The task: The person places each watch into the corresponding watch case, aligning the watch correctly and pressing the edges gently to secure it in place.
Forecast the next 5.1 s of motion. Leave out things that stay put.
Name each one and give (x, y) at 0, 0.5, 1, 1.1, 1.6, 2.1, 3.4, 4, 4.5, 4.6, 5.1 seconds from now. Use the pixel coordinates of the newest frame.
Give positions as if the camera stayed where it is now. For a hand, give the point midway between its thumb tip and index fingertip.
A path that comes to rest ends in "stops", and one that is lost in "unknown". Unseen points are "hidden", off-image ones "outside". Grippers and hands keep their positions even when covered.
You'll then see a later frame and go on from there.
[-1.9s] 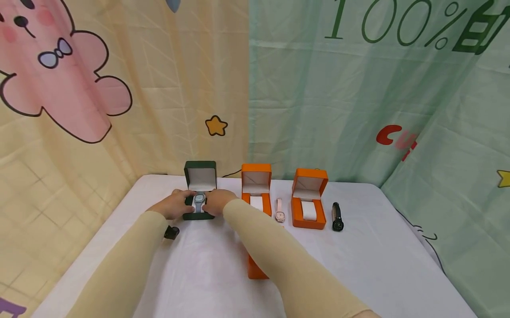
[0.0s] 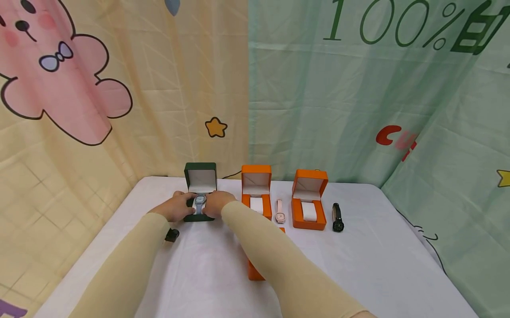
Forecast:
left hand: (193, 205) (193, 205) (193, 205) (193, 205) (193, 205) (177, 177) (187, 166) (187, 168) stops
right hand: (202, 210) (203, 210) (205, 211) (206, 213) (206, 213) (213, 174) (211, 166) (211, 167) (210, 169) stops

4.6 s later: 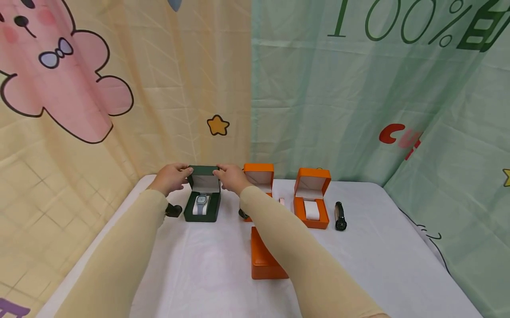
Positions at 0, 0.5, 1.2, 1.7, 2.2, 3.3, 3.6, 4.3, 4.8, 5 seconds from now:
left hand: (188, 168) (188, 170) (188, 174) (187, 177) (187, 181) (185, 192) (184, 198) (183, 208) stops
right hand: (212, 168) (211, 170) (210, 174) (210, 177) (209, 182) (208, 194) (209, 200) (207, 207) stops

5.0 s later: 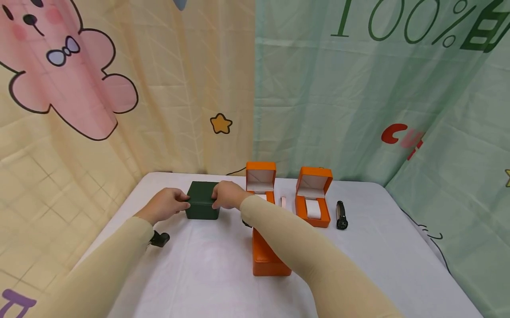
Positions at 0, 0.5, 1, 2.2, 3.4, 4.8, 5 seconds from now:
left hand: (186, 206) (186, 206) (201, 194) (256, 201) stops
right hand: (210, 205) (211, 204) (225, 192) (280, 215) stops

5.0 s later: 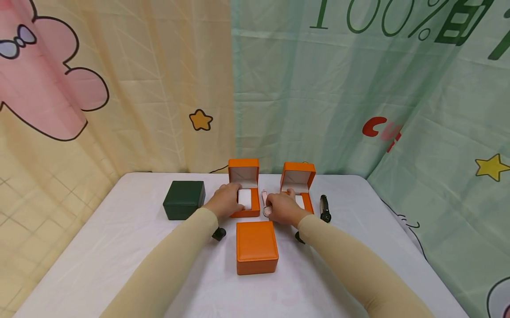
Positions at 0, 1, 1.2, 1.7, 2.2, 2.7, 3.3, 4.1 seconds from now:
pink watch: (267, 209) (269, 205) (269, 203) (267, 203) (266, 194) (263, 187) (260, 185) (256, 186)
right hand: (266, 214) (266, 210) (266, 209) (264, 206) (264, 197) (261, 189) (258, 186) (255, 186)

